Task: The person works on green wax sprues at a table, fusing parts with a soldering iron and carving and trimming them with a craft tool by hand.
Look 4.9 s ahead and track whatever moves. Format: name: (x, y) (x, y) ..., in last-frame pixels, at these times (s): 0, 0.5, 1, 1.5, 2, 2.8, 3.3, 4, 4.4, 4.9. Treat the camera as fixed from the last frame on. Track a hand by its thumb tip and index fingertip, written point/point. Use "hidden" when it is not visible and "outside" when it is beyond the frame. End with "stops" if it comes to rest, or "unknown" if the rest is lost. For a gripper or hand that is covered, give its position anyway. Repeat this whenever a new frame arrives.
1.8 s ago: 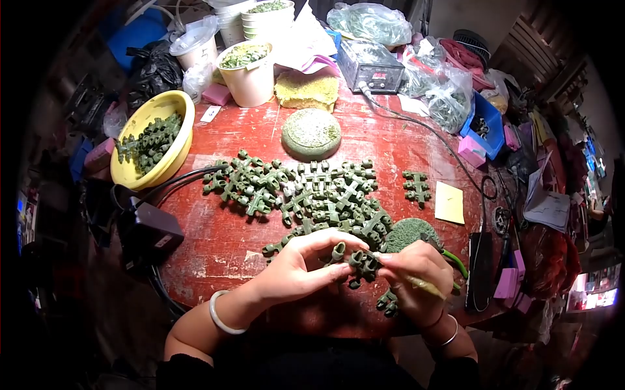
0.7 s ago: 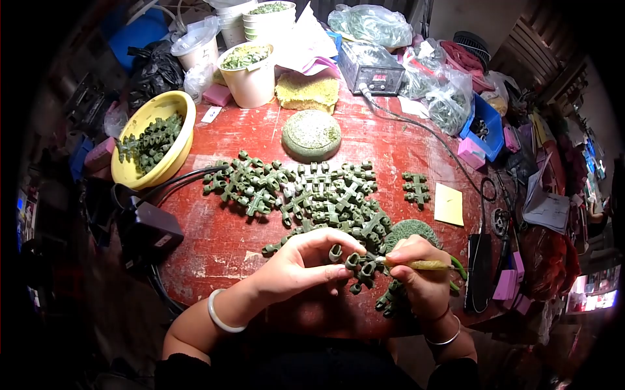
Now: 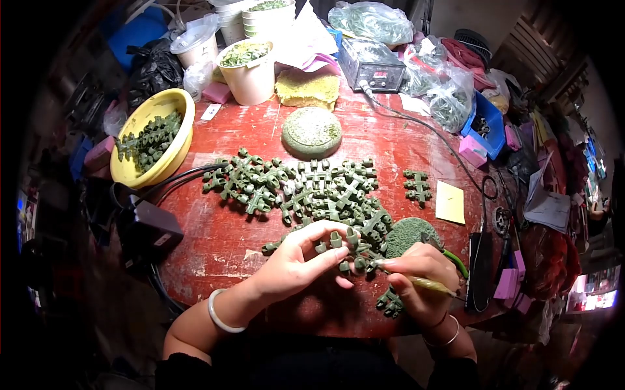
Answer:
yellow-handled craft knife: (420, 282) (398, 279) (400, 290) (421, 277) (424, 272) (396, 305) (426, 296) (407, 295) (399, 296) (409, 287)
green wax sprue: (348, 250) (346, 241) (351, 253) (353, 255) (352, 250) (358, 261) (356, 254) (350, 248) stops
left hand: (343, 253)/(354, 234) (332, 235)/(353, 215) (345, 273)/(358, 222) (344, 278)/(359, 222) (350, 279)/(358, 215) (349, 281)/(369, 236) (352, 282)/(366, 224) (346, 271)/(356, 213) (352, 280)/(362, 221) (345, 270)/(357, 212)
right hand: (385, 277)/(392, 261) (373, 268)/(371, 246) (372, 275)/(376, 258) (386, 277)/(383, 260) (398, 273)/(393, 255) (371, 286)/(374, 271) (386, 285)/(389, 272) (372, 278)/(374, 262) (368, 281)/(373, 266) (375, 273)/(378, 258)

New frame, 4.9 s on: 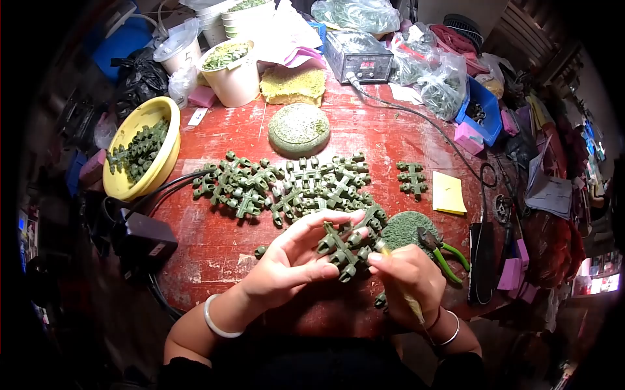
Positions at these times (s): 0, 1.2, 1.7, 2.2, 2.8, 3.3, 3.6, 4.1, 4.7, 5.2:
yellow-handled craft knife: (404, 288) (408, 287) (371, 296) (374, 291) (400, 291) (411, 283) (403, 297) (401, 290) (415, 266) (415, 272)
green wax sprue: (344, 250) (345, 243) (329, 240) (333, 242) (334, 242) (335, 250) (333, 248) (332, 257) (333, 252) (332, 257)
left hand: (335, 273)/(346, 212) (341, 263)/(343, 208) (331, 252)/(327, 212) (334, 258)/(336, 213) (333, 255)/(338, 214) (337, 259)/(341, 223) (339, 260)/(341, 226) (337, 264)/(344, 238) (338, 260)/(341, 228) (341, 269)/(346, 234)
right hand: (369, 273)/(369, 259) (368, 292)/(376, 255) (350, 286)/(346, 265) (354, 278)/(353, 255) (365, 284)/(368, 260) (372, 282)/(374, 265) (359, 293)/(361, 274) (359, 283)/(363, 266) (383, 266)/(380, 250) (372, 277)/(373, 264)

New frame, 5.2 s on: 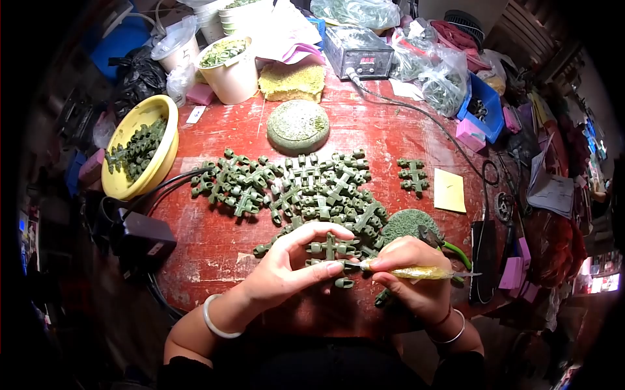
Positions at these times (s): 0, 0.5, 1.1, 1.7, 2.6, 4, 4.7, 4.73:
yellow-handled craft knife: (416, 272) (415, 270) (416, 273) (413, 270) (413, 286) (409, 296) (403, 305) (403, 305)
green wax sprue: (331, 256) (333, 256) (332, 264) (329, 254) (321, 240) (335, 268) (339, 280) (339, 280)
left hand: (340, 268)/(346, 233) (341, 266)/(347, 231) (340, 279)/(354, 245) (334, 262)/(344, 228) (328, 253)/(324, 207) (332, 273)/(340, 249) (328, 274)/(334, 255) (328, 274)/(334, 255)
right hand: (371, 277)/(373, 263) (386, 274)/(382, 259) (377, 278)/(370, 269) (379, 268)/(376, 252) (372, 276)/(369, 262) (365, 284)/(365, 269) (361, 290)/(363, 273) (362, 290)/(363, 272)

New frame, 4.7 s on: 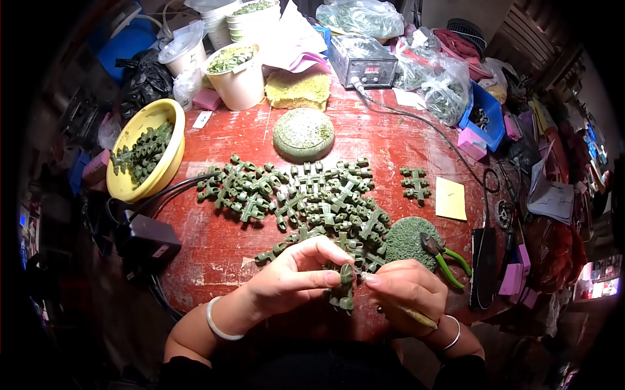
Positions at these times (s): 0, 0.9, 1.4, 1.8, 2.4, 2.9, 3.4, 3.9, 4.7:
yellow-handled craft knife: (405, 309) (409, 284) (397, 299) (402, 293) (407, 288) (401, 291) (418, 289) (409, 297) (408, 294)
green wax sprue: (343, 285) (333, 260) (332, 264) (337, 264) (339, 262) (338, 264) (340, 257) (342, 264) (339, 268)
left hand: (332, 279)/(338, 261) (341, 271)/(338, 248) (347, 275)/(347, 254) (349, 276)/(348, 251) (347, 275)/(346, 249) (340, 272)/(346, 253) (344, 273)/(345, 241) (344, 277)/(348, 242) (347, 277)/(352, 246)
right hand: (365, 295)/(367, 277) (372, 279)/(377, 258) (362, 291)/(362, 275) (364, 284)/(368, 266) (375, 277)/(383, 260) (366, 282)/(372, 270) (382, 276)/(388, 260) (375, 280)/(374, 264) (373, 287)/(368, 272)

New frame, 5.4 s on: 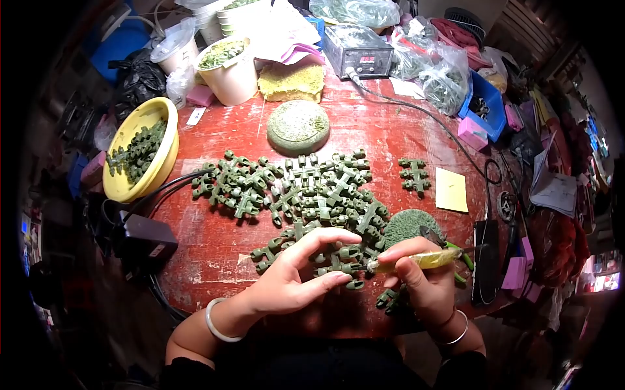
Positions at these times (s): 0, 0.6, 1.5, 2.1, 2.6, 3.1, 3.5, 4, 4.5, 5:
yellow-handled craft knife: (420, 261) (423, 256) (421, 276) (423, 272) (399, 287) (407, 274) (421, 264) (420, 254) (415, 270) (404, 278)
green wax sprue: (338, 265) (336, 259) (328, 241) (339, 242) (342, 247) (341, 244) (338, 239) (339, 236) (336, 232) (341, 233)
left hand: (344, 278)/(354, 239) (344, 274)/(352, 230) (327, 248)/(325, 203) (335, 268)/(335, 203) (339, 270)/(347, 210) (338, 270)/(344, 210) (332, 263)/(339, 206) (330, 257)/(332, 203) (320, 236)/(327, 207) (308, 226)/(326, 211)
right hand: (396, 263)/(385, 257) (409, 254)/(392, 251) (380, 276)/(380, 258) (391, 266)/(391, 249) (368, 285)/(361, 264) (391, 275)/(378, 258) (399, 261)/(386, 249) (399, 250)/(383, 246) (384, 277)/(379, 261) (376, 278)/(381, 258)

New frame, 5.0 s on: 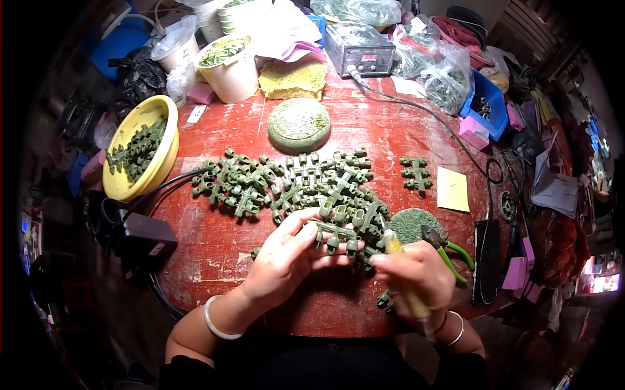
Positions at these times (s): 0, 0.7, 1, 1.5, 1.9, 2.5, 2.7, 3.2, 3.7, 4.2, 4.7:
yellow-handled craft knife: (405, 278) (398, 266) (392, 268) (381, 272) (397, 290) (396, 288) (412, 272) (422, 260) (415, 261) (417, 279) (411, 286)
green wax sprue: (342, 232) (348, 247) (347, 246) (346, 244) (344, 247) (346, 253) (350, 254) (213, 177) (220, 190) stops
green wax sprue: (285, 197) (285, 197) (285, 197) (285, 197) (285, 197) (285, 197) (285, 197) (285, 197) (293, 198) (342, 256) (343, 253)
left hand: (309, 225)/(327, 210) (323, 239)/(336, 249) (322, 236)/(337, 245) (331, 246)/(345, 249) (324, 243)/(338, 252) (324, 247)/(341, 255) (331, 254)/(347, 259) (206, 191)/(198, 188) (282, 214)/(299, 175) (349, 260)/(353, 242) (342, 262)/(352, 243)
right hand: (377, 278)/(382, 258) (372, 269)/(375, 245) (369, 272)/(370, 250) (372, 279)/(359, 264) (364, 289)/(368, 257) (364, 283)/(360, 264) (378, 278)/(369, 261) (398, 258)/(388, 245) (388, 260)/(378, 249) (381, 276)/(385, 252) (370, 280)/(369, 260)

